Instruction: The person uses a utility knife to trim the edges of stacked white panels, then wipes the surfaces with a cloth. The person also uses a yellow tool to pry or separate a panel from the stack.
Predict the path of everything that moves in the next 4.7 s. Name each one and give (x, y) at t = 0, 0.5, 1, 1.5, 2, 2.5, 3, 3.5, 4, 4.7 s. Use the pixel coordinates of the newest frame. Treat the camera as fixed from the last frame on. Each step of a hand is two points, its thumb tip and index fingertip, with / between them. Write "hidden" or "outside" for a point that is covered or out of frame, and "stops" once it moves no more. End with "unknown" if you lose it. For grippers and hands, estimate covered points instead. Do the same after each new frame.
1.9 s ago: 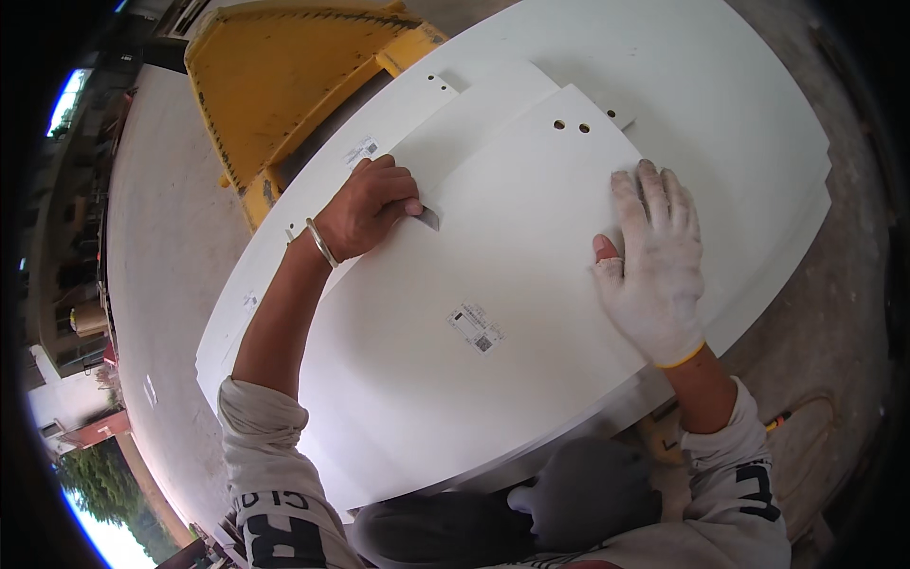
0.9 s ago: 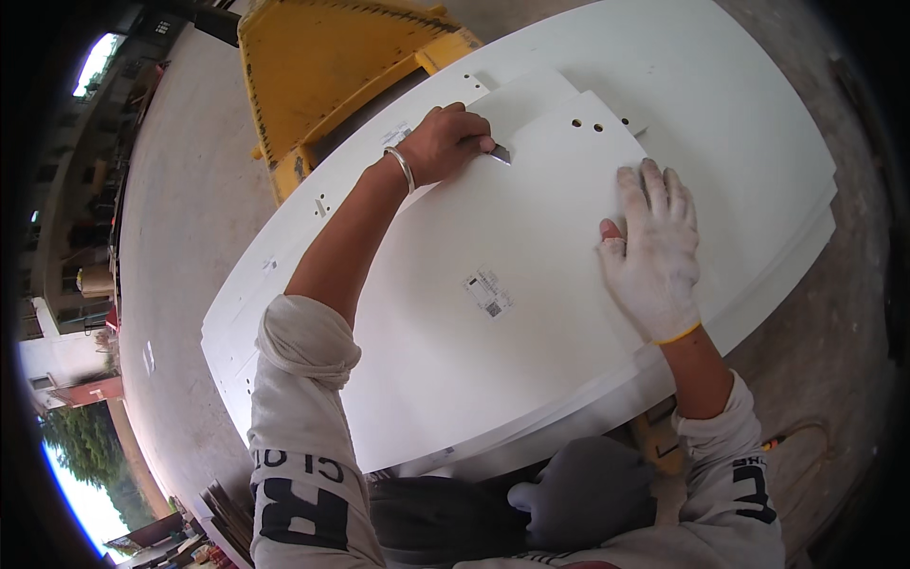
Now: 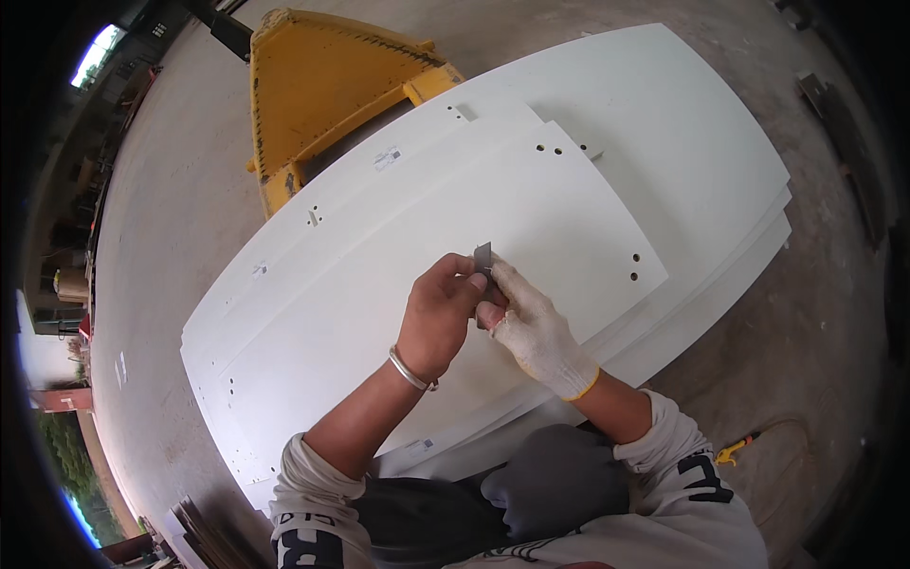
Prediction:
utility knife blade: (483, 262) (534, 169) (565, 113) (572, 130) (673, 293) (644, 376) (662, 246) (658, 248) (656, 257) (665, 251)
left hand: (479, 279)/(487, 274) (438, 232)/(428, 193) (485, 427)/(493, 375) (466, 404)/(480, 365) (467, 390)/(480, 350) (463, 385)/(484, 345) (449, 393)/(496, 364) (447, 399)/(492, 375) (457, 397)/(501, 371) (454, 403)/(502, 383)
right hand: (488, 311)/(476, 262) (569, 290)/(543, 288) (576, 110)/(575, 114) (583, 126)/(583, 129) (683, 286)/(685, 287) (643, 388)/(641, 377) (670, 256)/(667, 261) (668, 255)/(669, 255) (664, 267)/(667, 267) (672, 260)/(678, 263)

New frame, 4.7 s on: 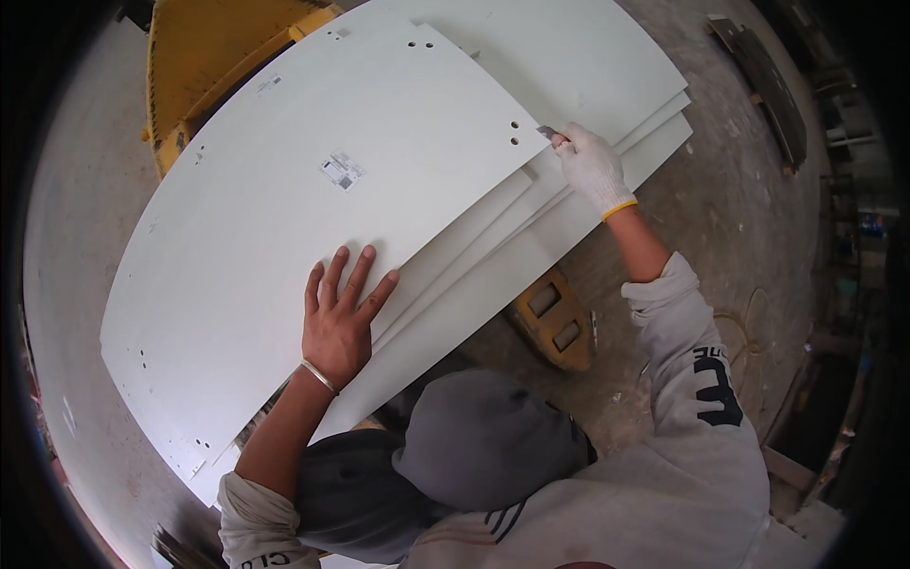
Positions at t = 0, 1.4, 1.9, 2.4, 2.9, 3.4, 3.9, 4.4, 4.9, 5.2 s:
utility knife blade: (547, 132) (547, 149) (463, 217) (403, 274) (402, 266) (399, 271) (401, 267) (398, 268) (413, 251) (401, 262)
left hand: (349, 310)/(393, 273) (346, 317)/(388, 287) (355, 318)/(391, 289) (333, 333)/(356, 304) (206, 315)/(198, 292) stops
right hand: (556, 138)/(563, 143) (558, 161)/(559, 169) (471, 226)/(485, 229) (416, 283)/(430, 282) (412, 277)/(427, 281) (411, 277)/(425, 281) (408, 277)/(423, 281) (409, 275)/(425, 279) (418, 266)/(433, 271) (410, 276)/(427, 279)

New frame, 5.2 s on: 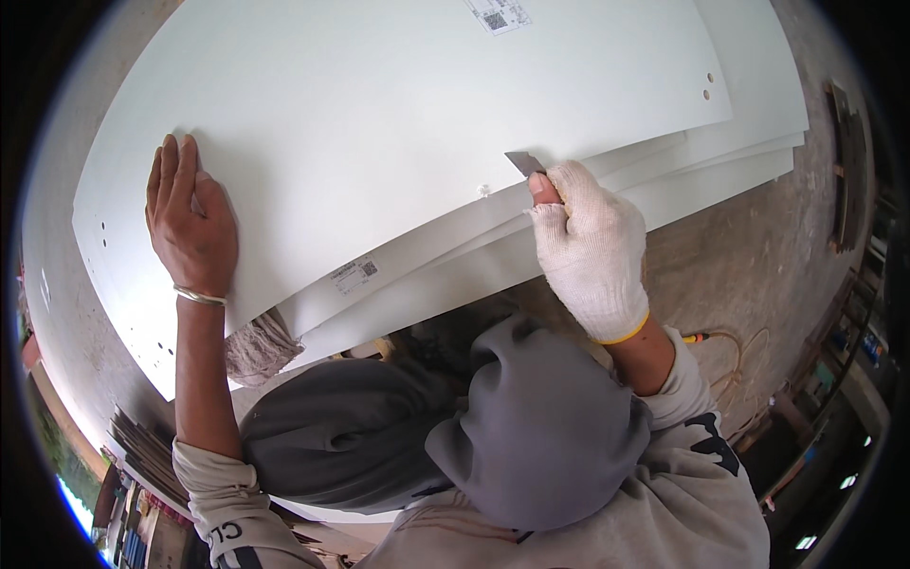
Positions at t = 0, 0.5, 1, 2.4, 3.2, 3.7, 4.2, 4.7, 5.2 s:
utility knife blade: (525, 164) (527, 165) (486, 180) (553, 197) (610, 136) (530, 262) (626, 283) hidden hidden
left hand: (193, 176)/(189, 136) (195, 175)/(190, 135) (198, 170)/(193, 133) (194, 177)/(189, 137) (200, 172)/(194, 134) (399, 236)/(398, 169) (366, 278)/(394, 219) (223, 347)/(209, 336) (247, 319)/(249, 323)
right hand: (531, 187)/(554, 201) (535, 186)/(555, 198) (498, 199)/(521, 209) (563, 215)/(565, 222) (605, 159)/(606, 160) (549, 277)/(543, 270) (627, 292)/(632, 279) (644, 277)/(646, 275) (626, 332)/(592, 297)

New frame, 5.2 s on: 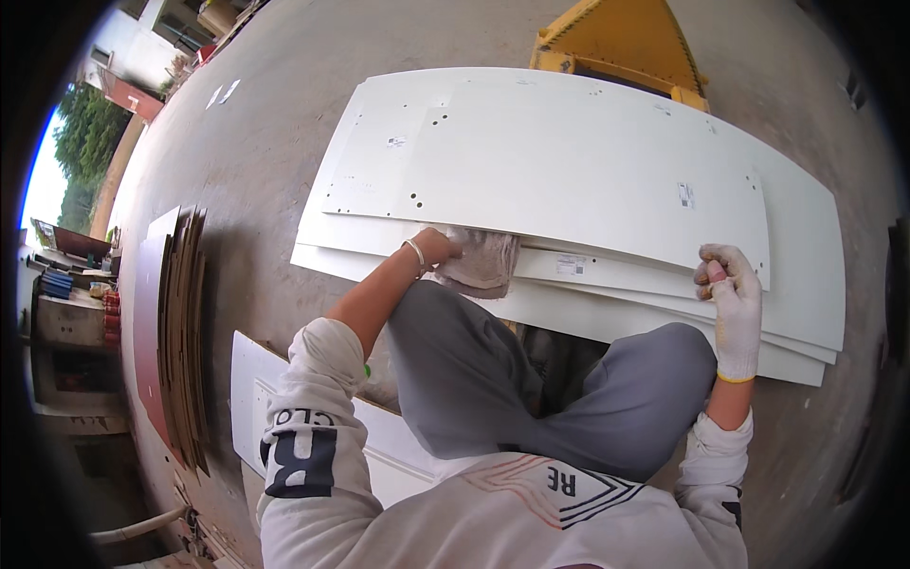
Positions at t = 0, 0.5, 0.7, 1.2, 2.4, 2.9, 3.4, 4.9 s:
pinkish-grey cloth: (479, 262) (472, 249) (570, 252) (613, 195) (488, 210) (558, 186) (699, 139) (446, 101)
clear plastic bottle with green cap: (368, 373) (368, 373) (368, 373) (390, 360) (392, 226) (354, 323) (390, 358) (390, 358)
left hand: (463, 250)/(451, 257) (501, 287)/(506, 252) (381, 338)/(373, 325) (406, 352)/(383, 357) (381, 230)/(386, 223) (370, 320)/(354, 319) (434, 365)/(431, 364) (568, 248)/(582, 222)
right hand: (705, 275)/(698, 258) (531, 283)/(535, 245) (623, 226)/(594, 217) (655, 180)/(632, 169) (528, 180)/(489, 178) (607, 159)/(575, 158) (666, 152)/(680, 137) (445, 124)/(443, 102)

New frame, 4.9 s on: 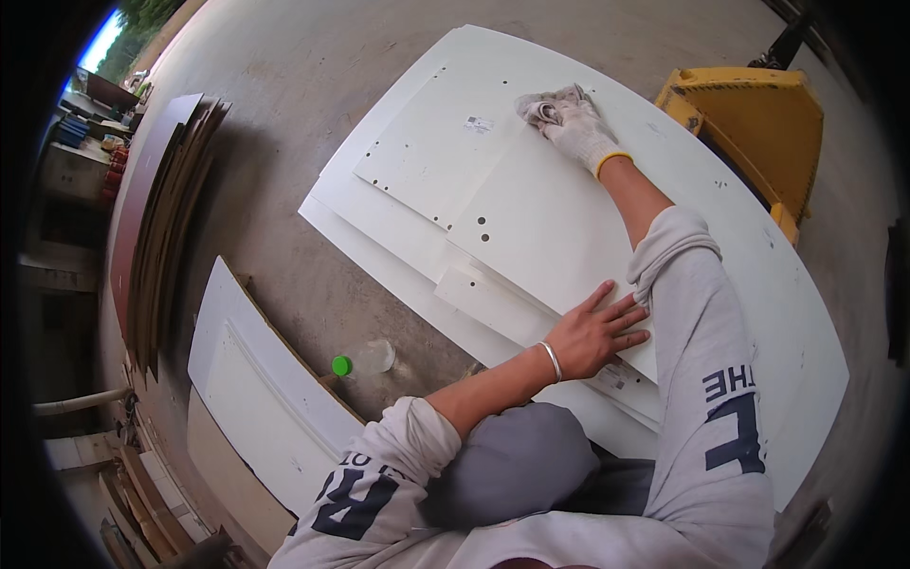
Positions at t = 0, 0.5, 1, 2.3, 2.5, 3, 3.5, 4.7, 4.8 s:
pinkish-grey cloth: (555, 108) (596, 317) (573, 315) (755, 446) (736, 426) (799, 324) (711, 226) (609, 152) (564, 127)
left hand: (614, 352)/(641, 333) (566, 391)/(584, 373) (619, 268)/(633, 246) (613, 248)/(632, 214) (608, 249)/(627, 215) (609, 263)/(633, 227) (609, 265)/(634, 226) (617, 285)/(635, 258) (629, 285)/(641, 258)
right hand: (536, 131)/(543, 100) (604, 358)/(584, 339) (557, 354)/(550, 319) (733, 435)/(747, 431) (717, 427)/(739, 420) (790, 331)/(798, 336) (692, 242)/(700, 224) (582, 179)/(587, 151) (534, 149)/(537, 123)

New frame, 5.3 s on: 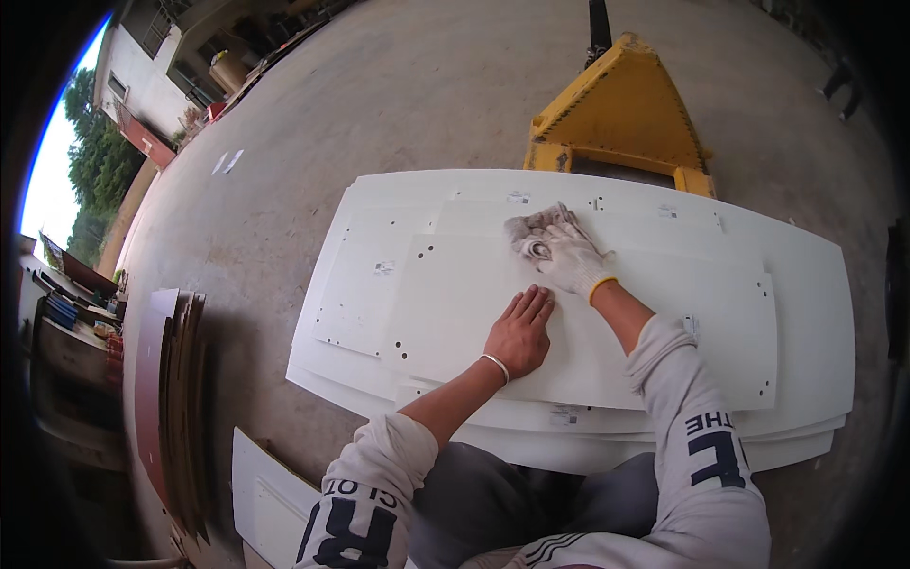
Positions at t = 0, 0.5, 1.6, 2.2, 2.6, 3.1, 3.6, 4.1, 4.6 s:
pinkish-grey cloth: (545, 232) (761, 311) (456, 445) (257, 453) (363, 460) (313, 460) (320, 476) (332, 502) (358, 547)
left hand: (538, 331)/(547, 303) (533, 328)/(541, 301) (464, 387)/(500, 373) (248, 459)/(250, 444) (340, 468)/(345, 465) (302, 459)/(308, 463) (284, 387)/(264, 367) (486, 425)/(504, 400) outside/(776, 533)
right hand: (540, 259)/(545, 229) (759, 339)/(766, 337) (497, 464)/(467, 420) (695, 405)/(693, 364) (763, 447)/(767, 413) outside/(646, 559) outside outside outside/(736, 568)

